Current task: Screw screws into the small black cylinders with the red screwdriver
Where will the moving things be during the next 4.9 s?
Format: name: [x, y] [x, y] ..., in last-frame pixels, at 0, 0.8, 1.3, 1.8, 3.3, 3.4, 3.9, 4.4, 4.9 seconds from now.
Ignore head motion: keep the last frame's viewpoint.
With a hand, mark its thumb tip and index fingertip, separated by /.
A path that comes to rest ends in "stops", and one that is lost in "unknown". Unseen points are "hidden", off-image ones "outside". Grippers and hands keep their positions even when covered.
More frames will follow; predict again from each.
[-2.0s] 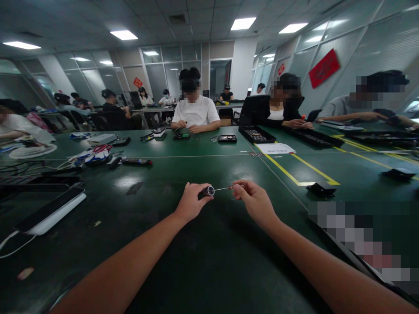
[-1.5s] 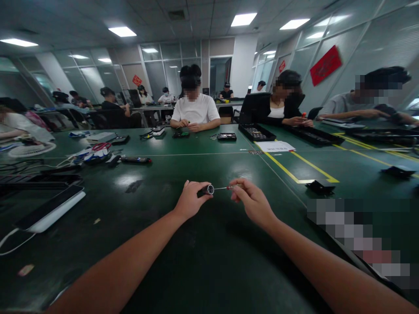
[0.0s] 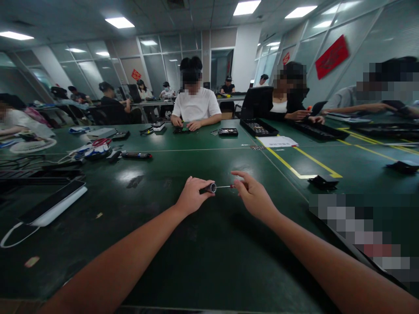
right hand: [234, 181]/[229, 175] [235, 180]/[233, 183] [235, 180]/[232, 180] [235, 180]/[233, 178] [238, 175]/[232, 181] [240, 173]/[231, 181] [238, 175]/[231, 180] [236, 178]/[233, 178] [237, 176]/[235, 179]

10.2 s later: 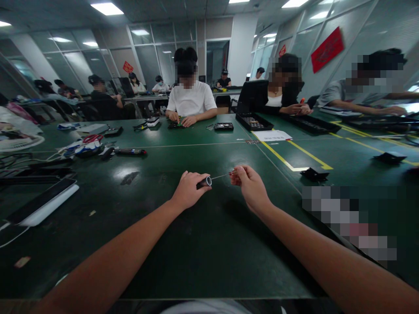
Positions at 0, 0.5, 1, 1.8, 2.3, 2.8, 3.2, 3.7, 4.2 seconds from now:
right hand: [236, 166]/[233, 170] [233, 169]/[230, 172] [233, 170]/[231, 172] [235, 169]/[230, 170] [237, 166]/[234, 174] [236, 166]/[233, 172] [229, 172]/[226, 173] stops

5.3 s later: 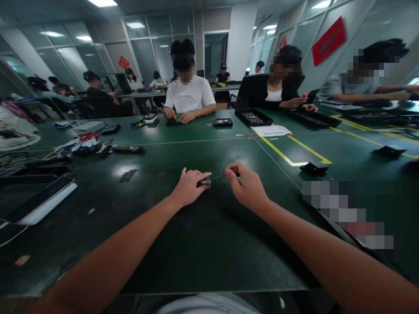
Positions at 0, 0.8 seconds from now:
left hand: [208, 185]/[211, 174] [205, 179]/[205, 168]

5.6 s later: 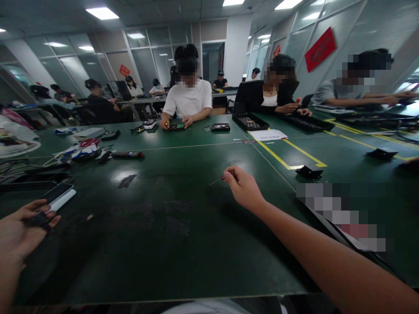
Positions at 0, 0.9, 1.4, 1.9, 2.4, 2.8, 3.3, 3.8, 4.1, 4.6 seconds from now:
black cylinder with silver rim: [39, 219] [73, 204] [175, 168] [202, 181] stops
red screwdriver: [223, 178] [224, 177] [228, 168] [228, 172] [225, 173] [222, 176] stops
small round end cap: hidden hidden [176, 167] [206, 180] stops
left hand: [42, 216]/[41, 205] [73, 203]/[77, 191] [183, 174]/[181, 162] [207, 186]/[209, 174] stops
right hand: [226, 173]/[223, 176] [226, 172]/[224, 174] [230, 169]/[227, 166] [233, 168]/[231, 168] [228, 170]/[227, 170] [225, 176]/[222, 177] [230, 170]/[222, 173] [226, 173]/[221, 174] [224, 175]/[223, 178] [227, 172]/[224, 177]

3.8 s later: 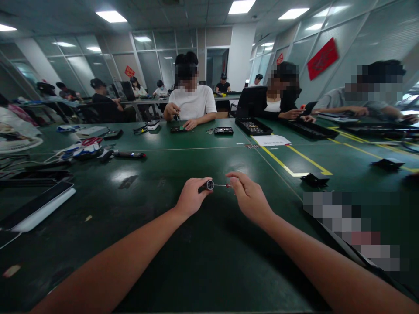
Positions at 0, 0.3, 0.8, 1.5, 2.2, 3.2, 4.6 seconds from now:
red screwdriver: [228, 185] [227, 182] [229, 183] [236, 178] [230, 178] stops
right hand: [232, 178]/[226, 178] [230, 180]/[228, 183] [233, 177]/[230, 182] [241, 169]/[240, 176] [236, 173]/[233, 174] [234, 178]/[232, 175] [239, 173]/[234, 174]

